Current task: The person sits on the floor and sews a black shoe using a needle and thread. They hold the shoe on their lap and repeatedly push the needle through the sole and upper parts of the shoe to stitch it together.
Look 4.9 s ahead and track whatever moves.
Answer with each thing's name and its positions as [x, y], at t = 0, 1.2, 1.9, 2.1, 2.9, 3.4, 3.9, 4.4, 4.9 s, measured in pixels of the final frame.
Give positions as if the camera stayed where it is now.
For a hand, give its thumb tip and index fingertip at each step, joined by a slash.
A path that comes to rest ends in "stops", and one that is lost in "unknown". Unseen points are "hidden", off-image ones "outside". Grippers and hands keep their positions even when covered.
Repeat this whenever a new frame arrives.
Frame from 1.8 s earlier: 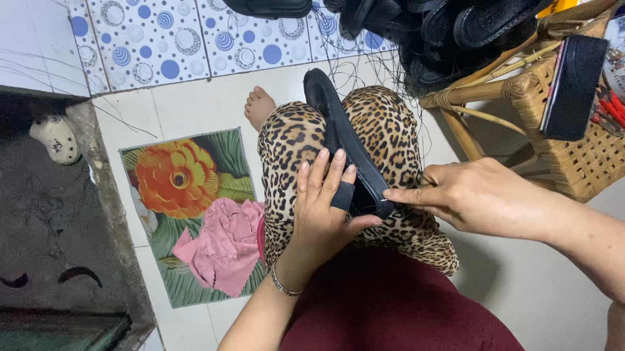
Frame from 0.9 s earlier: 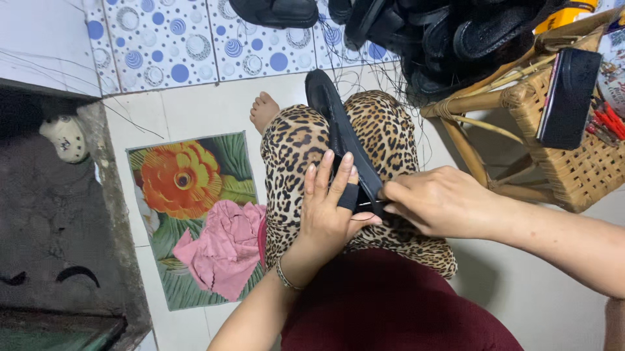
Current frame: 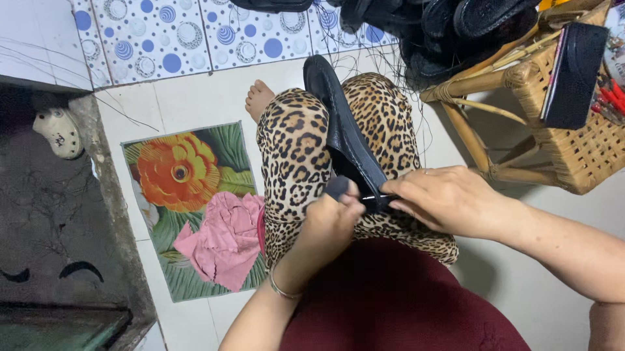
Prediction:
sewing awl needle: [381, 197] [430, 206] [545, 142] [520, 151] [414, 188] [412, 183] [438, 166] [394, 192] [397, 189]
black sewing thread: [363, 200] [366, 199] [318, 189] [317, 193] [364, 196] [363, 191] [310, 198] [351, 198] [359, 197]
left hand: [366, 201]/[355, 197] [341, 184]/[342, 174] [231, 184]/[229, 170] [250, 192]/[245, 177] [361, 193]/[337, 219] [358, 183]/[335, 204] [249, 205]/[246, 198] [321, 194]/[292, 168] [377, 208]/[346, 162]
right hand: [394, 205]/[385, 188] [408, 211]/[423, 227] [536, 114]/[533, 123] outside [380, 188]/[401, 201] [386, 176]/[404, 190] [423, 176]/[411, 135] [407, 205]/[379, 184] [432, 193]/[379, 185]

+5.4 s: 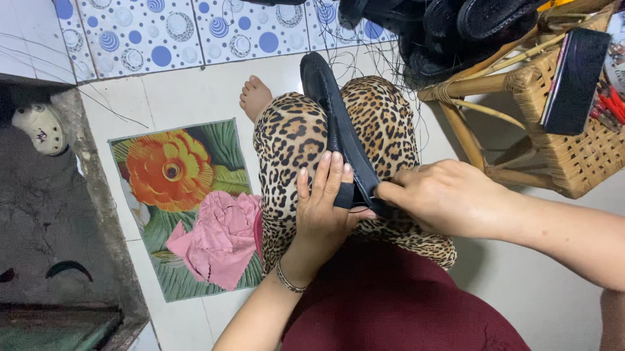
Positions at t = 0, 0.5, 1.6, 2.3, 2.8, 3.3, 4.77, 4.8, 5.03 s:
black slip-on shoe: [342, 135] [346, 142] [346, 141] [347, 141] [350, 146] [351, 142] [343, 137] stops
sewing awl needle: [385, 197] [385, 198] [382, 201] [411, 195] [433, 216] [522, 129] [410, 186] [413, 183] [416, 219]
black sewing thread: [363, 209] [365, 210] [370, 205] [369, 200] [357, 211] [329, 199] [364, 194] [364, 194] [374, 216]
left hand: [379, 216]/[348, 165] [360, 219]/[360, 208] [373, 210]/[364, 209] [364, 195]/[355, 167] [318, 195]/[310, 178] [245, 197]/[251, 207] [354, 186]/[336, 209] [353, 187]/[336, 207] [378, 216]/[373, 205]
right hand: [412, 197]/[386, 194] [391, 205]/[391, 189] [398, 207]/[394, 204] [416, 191]/[410, 199] [407, 226]/[392, 232] [505, 109]/[497, 119] [380, 176]/[405, 192] [381, 176]/[405, 190] [377, 210]/[396, 218]

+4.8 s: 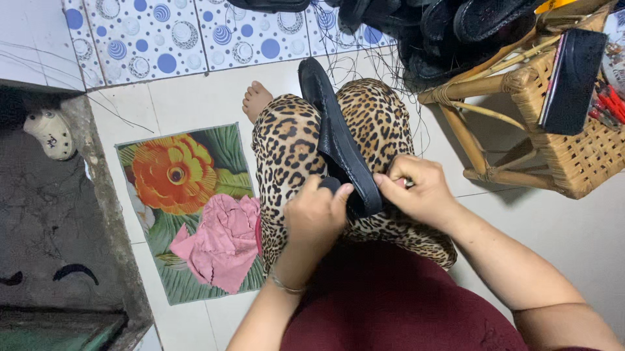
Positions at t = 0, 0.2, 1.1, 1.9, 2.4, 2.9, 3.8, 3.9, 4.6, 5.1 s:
black slip-on shoe: [339, 137] [340, 140] [325, 134] [328, 119] [330, 130] [323, 128] [325, 123] [324, 122] [328, 128] [327, 128]
sewing awl needle: [407, 182] [407, 215] hidden hidden [403, 143] [366, 183] [362, 186] [358, 184] [359, 185] [398, 169]
black sewing thread: [359, 193] [368, 214] [305, 215] [313, 198] [296, 195] [347, 196] [356, 196] [354, 193] [340, 189] [346, 189]
left hand: [349, 186]/[332, 207] [372, 214]/[367, 203] [259, 222]/[269, 230] [284, 210]/[284, 218] [233, 195]/[225, 202] [355, 197]/[334, 213] [355, 197]/[343, 216] [354, 198]/[343, 215] [328, 187]/[329, 184] [334, 188]/[333, 164]
right hand: [376, 176]/[400, 188] [369, 207]/[388, 215] [334, 184]/[338, 158] [343, 165]/[347, 143] [396, 155]/[398, 112] [379, 188]/[360, 179] [377, 186]/[363, 187] [365, 186]/[359, 183] [364, 189]/[361, 179] [429, 168]/[388, 167]

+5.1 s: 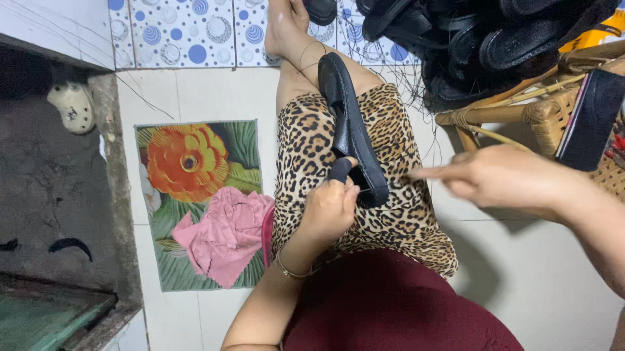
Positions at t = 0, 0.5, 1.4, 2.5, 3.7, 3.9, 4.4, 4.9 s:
sewing awl needle: [420, 176] [411, 189] [494, 137] [400, 185] [385, 185] [384, 183] [385, 186] [375, 185]
black sewing thread: [365, 190] [374, 188] [329, 187] [364, 188] [349, 194] [358, 190] stops
left hand: [354, 188]/[355, 165] [360, 186]/[355, 165] [260, 191]/[264, 203] [359, 182]/[343, 204] [314, 180]/[297, 167] [374, 202]/[339, 155] [380, 200]/[348, 159] [380, 200]/[347, 155]
right hand: [452, 179]/[410, 174] [405, 166]/[401, 183] [481, 124]/[477, 129] [374, 176]/[392, 191] [396, 190]/[375, 182] [393, 188]/[377, 182] [411, 188]/[383, 187] [388, 183]/[380, 183]

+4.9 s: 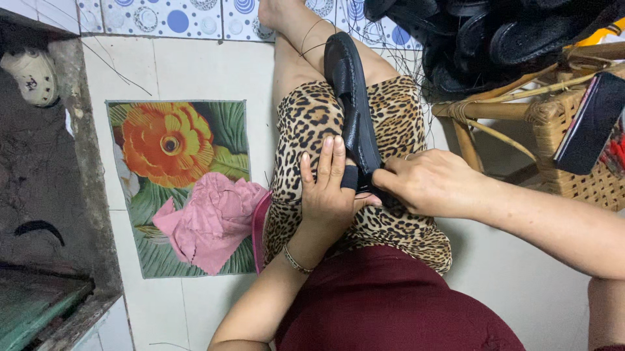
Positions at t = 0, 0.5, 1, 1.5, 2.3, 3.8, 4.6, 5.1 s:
black slip-on shoe: [354, 115] [357, 123] [360, 126] [361, 123] [362, 127] [361, 126] [359, 120] [363, 129]
sewing awl needle: [379, 187] [385, 186] [395, 189] [411, 189] [416, 201] [415, 176] [403, 182] [418, 179]
black sewing thread: [367, 195] [371, 195] [377, 195] [392, 184] [389, 191] [379, 190] [369, 182] [367, 178]
left hand: [384, 203]/[351, 154] [387, 223]/[386, 216] [369, 194]/[371, 176] [370, 178]/[370, 165] [358, 174]/[357, 151] [370, 210]/[360, 215] [364, 174]/[349, 200] [352, 177]/[351, 172]
right hand: [394, 186]/[385, 185] [391, 192]/[388, 181] [435, 194]/[388, 183] [416, 183]/[402, 176] [410, 191]/[412, 202] [403, 174]/[394, 162] [381, 166]/[396, 187] [389, 172]/[401, 181]

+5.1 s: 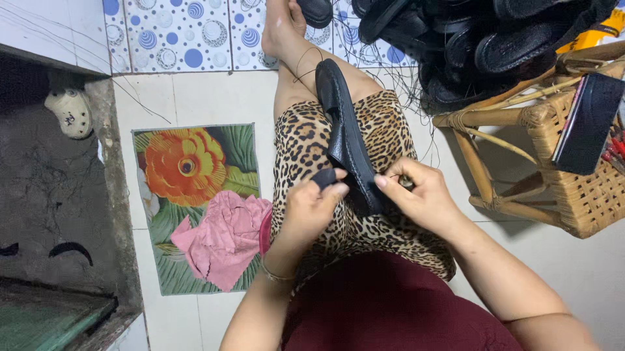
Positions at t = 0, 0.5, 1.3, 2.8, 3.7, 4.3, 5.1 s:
sewing awl needle: [405, 182] [389, 175] [384, 186] [368, 185] [380, 186] [383, 183] [386, 165]
black sewing thread: [357, 183] [305, 204] [357, 191] [350, 197] [361, 191] [359, 187] [372, 181]
left hand: [343, 183]/[343, 178] [213, 211]/[207, 221] [375, 205]/[344, 154] [370, 232]/[369, 229] [353, 190]/[348, 164] [392, 203]/[349, 156] [392, 202]/[346, 150]
right hand: [377, 177]/[390, 185] [397, 181]/[374, 160] [418, 194]/[376, 180] [377, 186]/[381, 175] [400, 186]/[382, 184] [406, 180]/[379, 179] [392, 176]/[377, 146]

